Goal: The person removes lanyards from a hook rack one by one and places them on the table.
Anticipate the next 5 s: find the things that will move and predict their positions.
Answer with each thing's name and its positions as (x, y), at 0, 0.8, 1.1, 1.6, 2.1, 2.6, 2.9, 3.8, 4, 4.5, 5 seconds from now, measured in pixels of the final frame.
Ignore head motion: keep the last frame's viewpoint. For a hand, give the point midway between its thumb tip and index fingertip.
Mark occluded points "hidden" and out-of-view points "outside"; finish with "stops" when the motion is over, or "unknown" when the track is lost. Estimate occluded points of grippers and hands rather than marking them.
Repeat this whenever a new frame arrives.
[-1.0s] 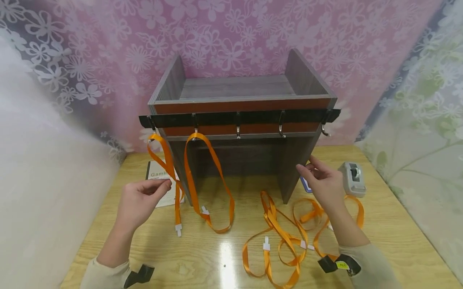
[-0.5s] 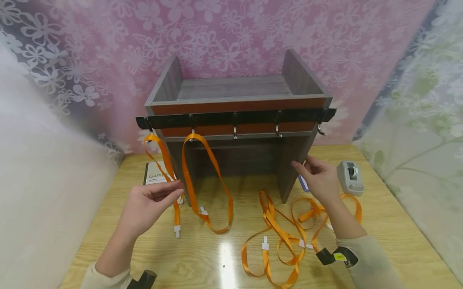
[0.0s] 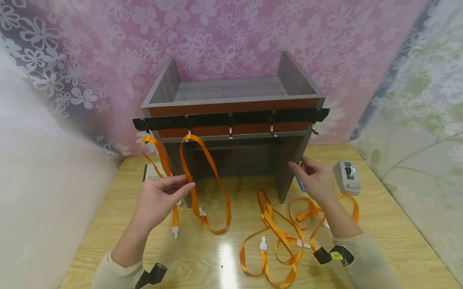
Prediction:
orange lanyard with white clip: (214, 167) (218, 169) (218, 171) (214, 173) (203, 182) (211, 209) (212, 223) (221, 242) (223, 246) (226, 244) (235, 251)
left hand: (197, 183) (225, 171) (225, 165) (216, 170) (205, 172) (215, 203) (218, 211) (225, 242) (226, 246) (225, 251) (222, 233)

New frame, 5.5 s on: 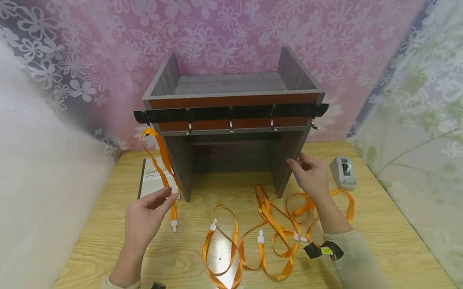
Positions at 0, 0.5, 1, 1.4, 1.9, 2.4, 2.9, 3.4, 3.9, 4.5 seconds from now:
orange lanyard with white clip: (168, 165) (168, 165) (168, 165) (164, 168) (162, 164) (149, 162) (138, 171) (143, 190) (152, 200) (166, 208)
left hand: (180, 193) (167, 172) (172, 168) (177, 170) (175, 169) (165, 169) (154, 183) (158, 198) (164, 207) (170, 217)

